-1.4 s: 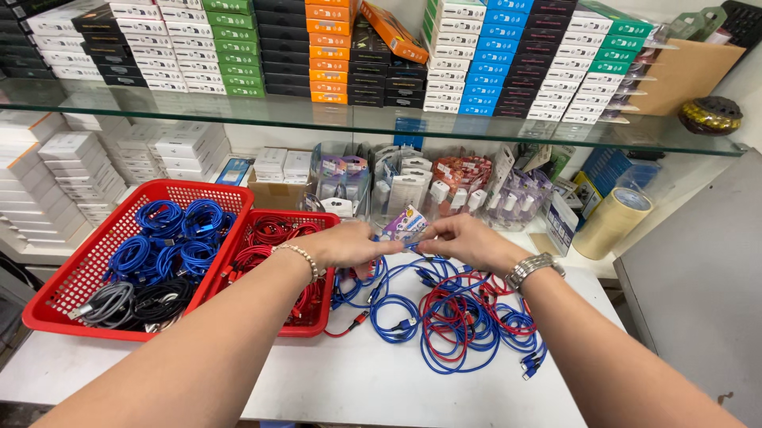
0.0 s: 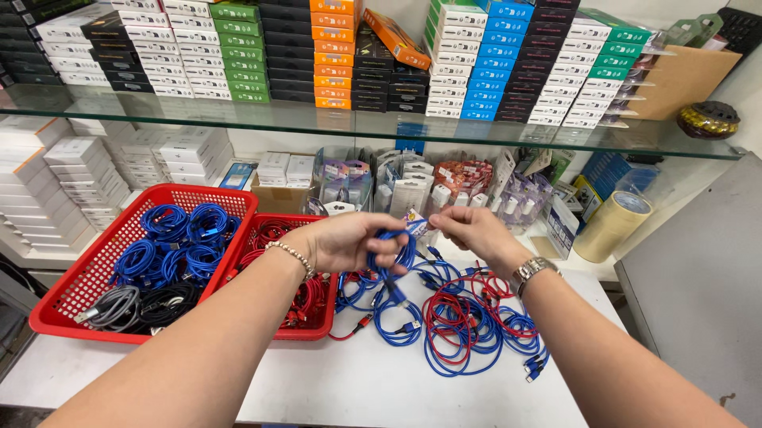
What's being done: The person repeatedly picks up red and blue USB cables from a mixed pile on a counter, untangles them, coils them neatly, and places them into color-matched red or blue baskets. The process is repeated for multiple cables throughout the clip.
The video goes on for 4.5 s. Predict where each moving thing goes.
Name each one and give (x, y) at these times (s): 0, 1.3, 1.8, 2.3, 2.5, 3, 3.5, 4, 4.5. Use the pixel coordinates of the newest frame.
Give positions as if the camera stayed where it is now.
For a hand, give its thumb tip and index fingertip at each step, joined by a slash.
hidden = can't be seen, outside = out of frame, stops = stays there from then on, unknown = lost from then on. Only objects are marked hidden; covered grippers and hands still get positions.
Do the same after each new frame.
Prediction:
blue braided USB cable: (394, 247) (399, 228) (401, 224) (382, 219) (357, 209) (286, 211) (187, 227) (183, 244) (193, 223)
left hand: (404, 220)/(400, 243) (396, 225)/(399, 229) (394, 225)/(388, 229) (380, 218)/(383, 225) (354, 210)/(357, 209) (287, 216)/(282, 208) (190, 240)/(179, 240) (193, 253)/(176, 255) (206, 229)/(182, 222)
right hand: (433, 218)/(430, 230) (419, 224)/(414, 221) (408, 217)/(409, 212) (397, 241)/(385, 215) (385, 237)/(375, 222) (313, 211)/(310, 216) (219, 225)/(219, 218) (206, 240)/(208, 232) (221, 217)/(225, 216)

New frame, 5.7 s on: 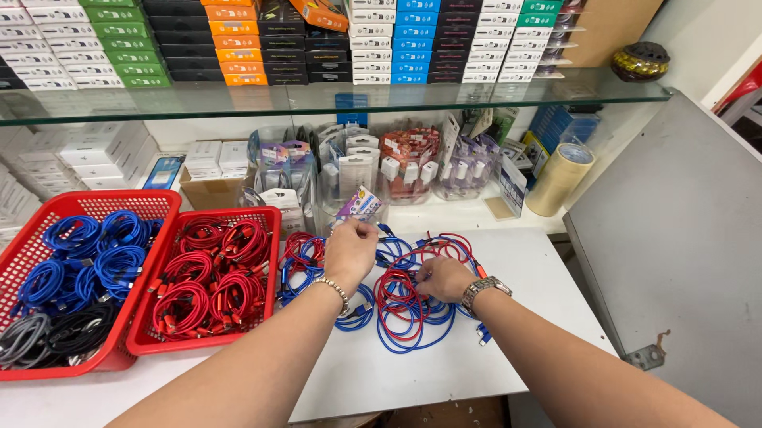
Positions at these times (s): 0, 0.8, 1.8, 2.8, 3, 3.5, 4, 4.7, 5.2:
red braided USB cable: (401, 300) (410, 237) (373, 245) (382, 269) (386, 246) (443, 197) (385, 268) (394, 165) (369, 224)
left hand: (372, 231)/(371, 232) (385, 244)/(392, 248) (367, 230)/(372, 239) (396, 238)/(402, 243) (386, 230)/(399, 232) (297, 197)/(308, 196) (335, 165)/(331, 181) (324, 243)/(319, 252) (365, 229)/(367, 232)
right hand: (418, 291)/(420, 281) (429, 184)/(426, 194) (422, 211)/(406, 220) (415, 243)/(408, 249) (406, 270)/(406, 227) (523, 183)/(524, 182) (417, 216)/(406, 204) (427, 143)/(425, 150) (385, 218)/(380, 217)

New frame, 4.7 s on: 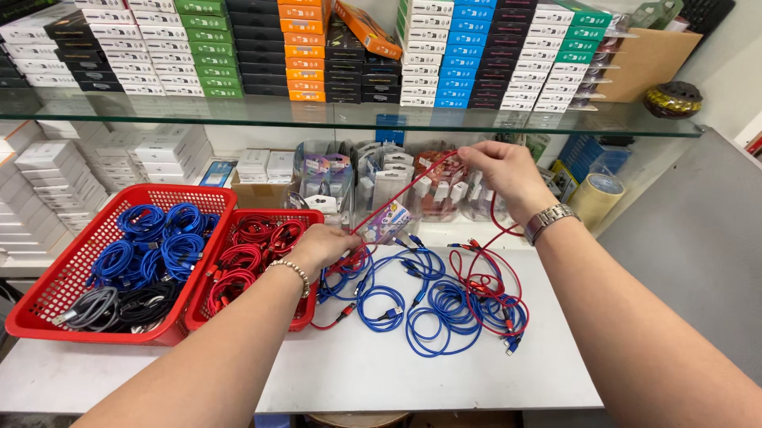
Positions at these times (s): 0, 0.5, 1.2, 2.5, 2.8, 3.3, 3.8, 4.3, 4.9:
red braided USB cable: (435, 172) (408, 223) (467, 234) (377, 244) (342, 267) (411, 226) (394, 223) (402, 193) (443, 237)
left hand: (362, 240)/(356, 249) (403, 229)/(403, 232) (383, 278)/(355, 224) (311, 164)/(321, 161) (330, 165)/(344, 167) (412, 201)/(420, 227) (405, 184)/(394, 187) (382, 150)/(383, 161) (457, 257)/(444, 259)
right hand: (465, 156)/(462, 162) (422, 220)/(416, 220) (469, 203)/(464, 199) (392, 261)/(386, 274) (355, 301)/(359, 323) (454, 195)/(452, 205) (409, 243)/(389, 251) (460, 228)/(445, 239) (467, 184)/(462, 183)

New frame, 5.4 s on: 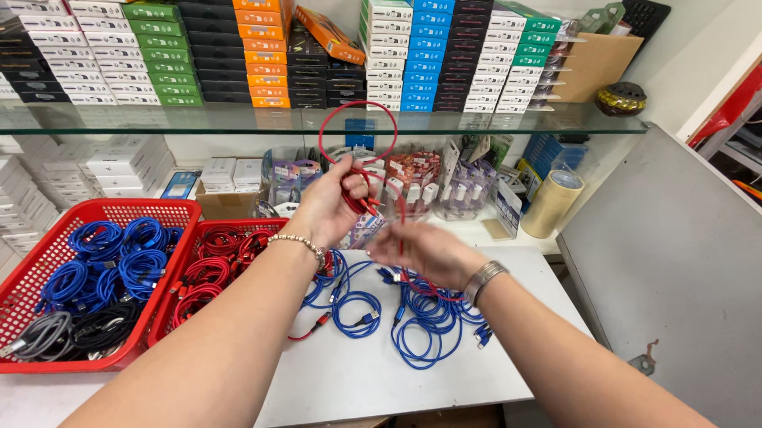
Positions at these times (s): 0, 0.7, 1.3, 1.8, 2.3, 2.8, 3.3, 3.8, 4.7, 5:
red braided USB cable: (361, 184) (333, 217) (373, 261) (387, 259) (360, 242) (367, 223) (372, 255) (418, 220) (422, 217) (385, 209)
left hand: (346, 158)/(353, 172) (291, 196)/(301, 200) (369, 246)/(368, 253) (391, 223)/(395, 237) (363, 214)/(370, 236) (367, 191)/(386, 207) (376, 239)/(378, 258) (418, 183)/(431, 188) (422, 176)/(438, 190) (396, 205)/(398, 214)
right hand: (391, 224)/(377, 238) (448, 271)/(449, 287) (386, 278)/(387, 277) (406, 274)/(397, 256) (420, 260)/(412, 225) (422, 225)/(416, 233) (401, 237)/(413, 255) (418, 242)/(407, 253) (449, 231)/(441, 238) (386, 267)/(365, 277)

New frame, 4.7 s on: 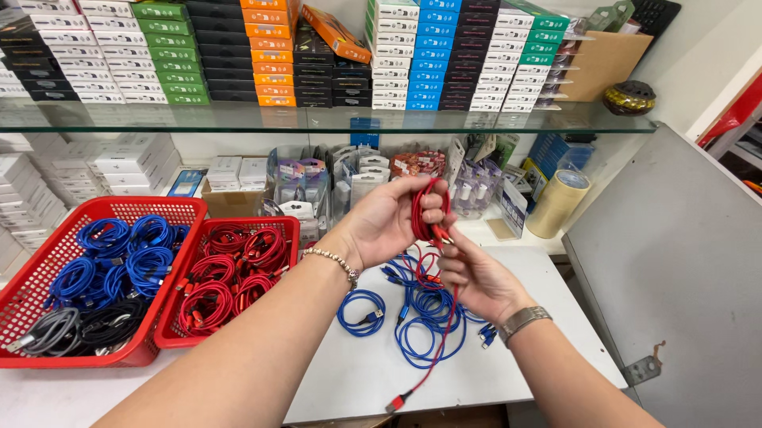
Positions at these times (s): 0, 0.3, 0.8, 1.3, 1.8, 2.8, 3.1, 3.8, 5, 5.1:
red braided USB cable: (426, 216) (389, 207) (420, 244) (395, 218) (408, 255) (430, 249) (434, 238) (432, 225) (277, 241) (265, 239)
left hand: (427, 175)/(443, 189) (400, 204)/(402, 213) (428, 208)/(426, 228) (406, 216)/(398, 227) (423, 217)/(417, 241) (422, 242)/(413, 233) (433, 231)/(426, 224) (418, 211)/(430, 210) (268, 243)/(265, 238) (256, 241)/(253, 237)
right hand: (453, 230)/(445, 238) (390, 266)/(368, 275) (464, 218)/(453, 228) (386, 274)/(380, 286) (423, 239)/(415, 235) (441, 245)/(450, 245) (437, 247)/(444, 238) (461, 231)/(445, 230) (302, 231)/(301, 229) (288, 227)/(288, 225)

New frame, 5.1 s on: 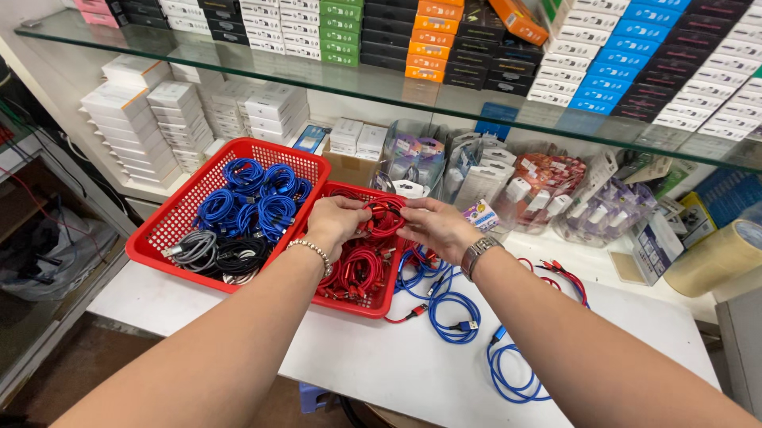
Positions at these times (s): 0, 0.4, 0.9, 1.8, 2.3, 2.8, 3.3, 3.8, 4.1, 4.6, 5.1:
red braided USB cable: (383, 218) (366, 203) (367, 208) (391, 231) stops
blue braided USB cable: (454, 315) (454, 315) (454, 315) (454, 315) (459, 309) (490, 254) (518, 283) (535, 285) (541, 261) (535, 255) (585, 272)
left hand: (369, 214)/(366, 208) (356, 207)/(353, 202) (354, 213)/(347, 209) (444, 256)/(440, 257) (446, 269)/(436, 285) (478, 196)/(484, 196) (522, 246)/(505, 229) (571, 258)/(565, 263) (560, 223)/(558, 229) (541, 237)/(536, 241) (580, 268)/(570, 308)
right hand: (404, 209)/(402, 205) (388, 202)/(389, 198) (382, 209)/(388, 205) (469, 304)/(465, 296) (460, 311)/(461, 301) (561, 315)/(546, 302) (619, 269)/(599, 265) (584, 277)/(590, 267) (598, 259)/(590, 244) (598, 263)/(578, 264) (725, 232)/(698, 229)

